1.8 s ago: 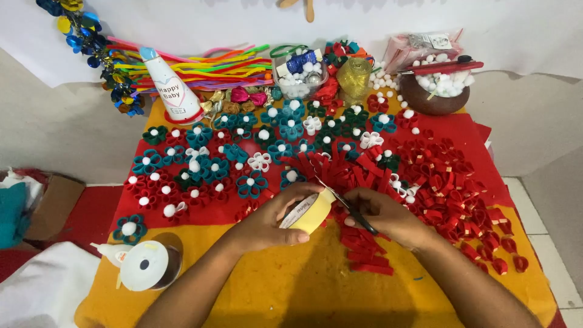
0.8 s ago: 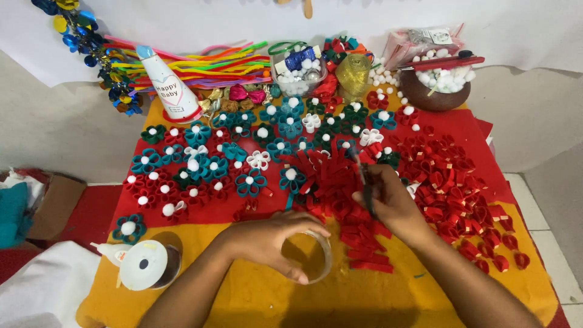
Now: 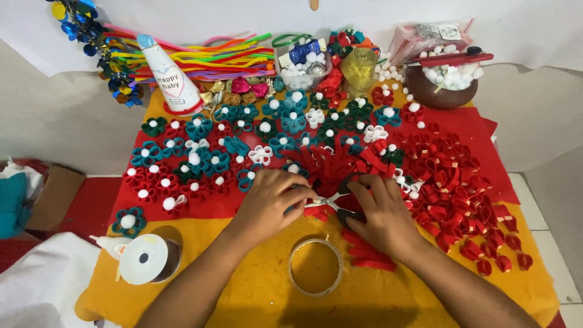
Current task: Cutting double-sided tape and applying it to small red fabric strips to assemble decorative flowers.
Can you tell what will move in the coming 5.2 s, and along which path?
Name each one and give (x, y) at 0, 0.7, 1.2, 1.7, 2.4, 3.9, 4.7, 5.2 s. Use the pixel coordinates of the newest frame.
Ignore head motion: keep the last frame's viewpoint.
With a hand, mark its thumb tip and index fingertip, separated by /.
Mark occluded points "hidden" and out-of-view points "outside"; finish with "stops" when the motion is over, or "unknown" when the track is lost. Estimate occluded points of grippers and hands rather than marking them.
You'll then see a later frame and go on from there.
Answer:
black-handled scissors: (332, 201) (328, 207) (349, 201) (326, 270) stops
small piece of tape: (316, 200) (316, 207) (292, 165) (304, 173) (311, 177) (315, 142) (327, 148) (326, 149)
left hand: (306, 200)/(310, 196) (314, 207)/(312, 203) (290, 179)/(293, 169) (297, 184)/(304, 178) (305, 196)/(307, 179) (323, 168)/(314, 146) (327, 172)/(324, 152) (324, 176)/(320, 152)
right hand: (348, 215)/(350, 186) (346, 223)/(345, 190) (362, 227)/(368, 184) (342, 299)/(340, 241) (328, 199)/(333, 195) (334, 181)/(333, 174) (339, 176)/(335, 170) (333, 179)/(332, 173)

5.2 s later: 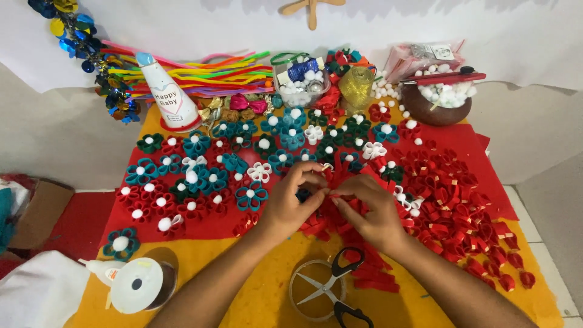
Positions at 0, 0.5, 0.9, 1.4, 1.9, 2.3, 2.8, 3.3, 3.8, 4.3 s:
small piece of tape: (327, 167) (332, 175) (333, 176) (340, 185) (334, 174) (337, 176) (340, 179) (343, 182) (338, 192) (336, 193)
left hand: (326, 194)/(321, 170) (329, 196)/(330, 178) (330, 197)/(331, 178) (335, 210)/(338, 187) (329, 199)/(333, 169) (335, 204)/(336, 183) (333, 198)/(332, 186) stops
right hand: (334, 197)/(334, 191) (337, 200)/(340, 194) (336, 203)/(338, 195) (345, 189)/(343, 184) (338, 202)/(338, 175) (343, 199)/(347, 171) (342, 198)/(348, 171) (356, 185)/(348, 182) (349, 188)/(340, 196) (343, 195)/(340, 191)

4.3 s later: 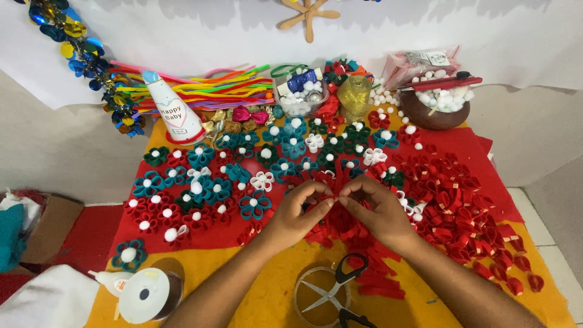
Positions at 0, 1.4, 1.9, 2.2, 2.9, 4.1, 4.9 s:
small red fabric strip: (332, 199) (336, 202) (337, 202) (336, 197) (340, 193) (502, 217) hidden
left hand: (332, 203)/(333, 196) (336, 204)/(336, 196) (334, 205)/(335, 198) (331, 200)/(333, 193) (328, 196)/(329, 190) (333, 197)/(336, 187) (284, 278)/(288, 270)
right hand: (343, 201)/(340, 197) (344, 201)/(340, 195) (342, 203)/(341, 200) (340, 204)/(339, 190) (349, 199)/(348, 197) (482, 202)/(486, 201) (338, 313)/(336, 279)

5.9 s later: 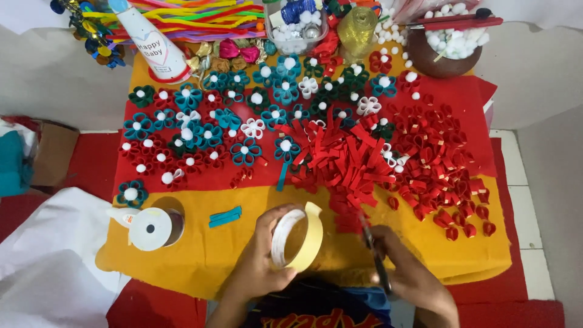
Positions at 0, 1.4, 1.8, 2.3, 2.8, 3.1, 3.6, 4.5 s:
roll of yellow double-sided tape: (297, 239) (317, 271) (318, 276) (320, 282) (320, 286) (320, 287) (321, 289) (308, 290)
black-handled scissors: (373, 248) (364, 268) (365, 269) (367, 273) (367, 274) (368, 274) (367, 274) (359, 265)
left hand: (298, 269)/(288, 210) (309, 303)/(314, 238) (307, 309)/(314, 241) (309, 315)/(318, 246) (308, 319)/(318, 248) (308, 321)/(318, 250) (308, 323)/(318, 251) (291, 322)/(304, 248)
right hand: (363, 273)/(361, 246) (373, 293)/(361, 272) (372, 296)/(355, 273) (377, 299)/(360, 276) (376, 299)/(361, 277) (377, 300)/(362, 279) (374, 299)/(362, 280) (358, 300)/(350, 259)

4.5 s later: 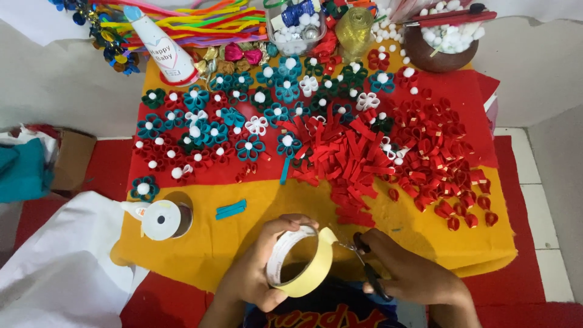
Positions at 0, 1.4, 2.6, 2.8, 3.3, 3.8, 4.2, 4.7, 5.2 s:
roll of yellow double-sided tape: (300, 261) (293, 265) (278, 203) (276, 193) stops
black-handled scissors: (359, 254) (382, 262) (340, 232) (341, 236) (348, 237) (383, 207) (399, 208) stops
small piece of tape: hidden (337, 256) (325, 209) (322, 212) (320, 219) (277, 169) (252, 168) (289, 177) (317, 169)
small red fabric strip: hidden hidden hidden hidden hidden hidden hidden (360, 170) (327, 194)
left hand: (286, 291)/(299, 226) (275, 281)/(316, 230) (310, 223)/(309, 204) (316, 213)/(318, 209) (317, 219)/(319, 223) (286, 192)/(279, 171) (261, 189)/(253, 173) (292, 196)/(290, 180) (323, 193)/(316, 174)
right hand: (356, 285)/(350, 247) (405, 294)/(407, 275) (340, 264)/(340, 234) (339, 269)/(339, 236) (342, 267)/(347, 243) (395, 234)/(406, 217) (378, 181)/(380, 175) (363, 172)/(360, 166) (331, 201)/(327, 199)

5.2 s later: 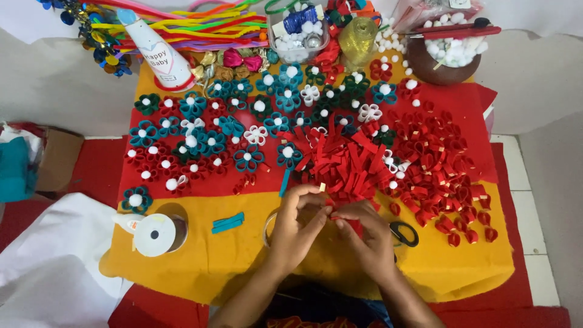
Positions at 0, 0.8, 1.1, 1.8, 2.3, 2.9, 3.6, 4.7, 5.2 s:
small piece of tape: (322, 187) (335, 200) (338, 203) hidden hidden (354, 238) (352, 237) (360, 246) (356, 246)
small red fabric strip: (332, 212) (340, 221) (343, 224) (344, 230) (344, 232) (344, 235) (342, 238) (351, 248) (352, 248)
left hand: (329, 212)/(321, 191) (335, 223)/(332, 206) (337, 228)/(336, 207) (335, 232)/(335, 207) (343, 240)/(345, 226) (343, 239)/(346, 231) (345, 244)/(343, 237) (355, 253)/(353, 247) (355, 251)/(354, 247)
right hand: (337, 221)/(332, 217) (345, 219)/(345, 219) (349, 223)/(349, 219) (345, 237)/(353, 205) (353, 239)/(367, 217) (363, 242)/(356, 234) (360, 240)/(355, 233) (363, 250)/(376, 240) (362, 248)/(359, 240)

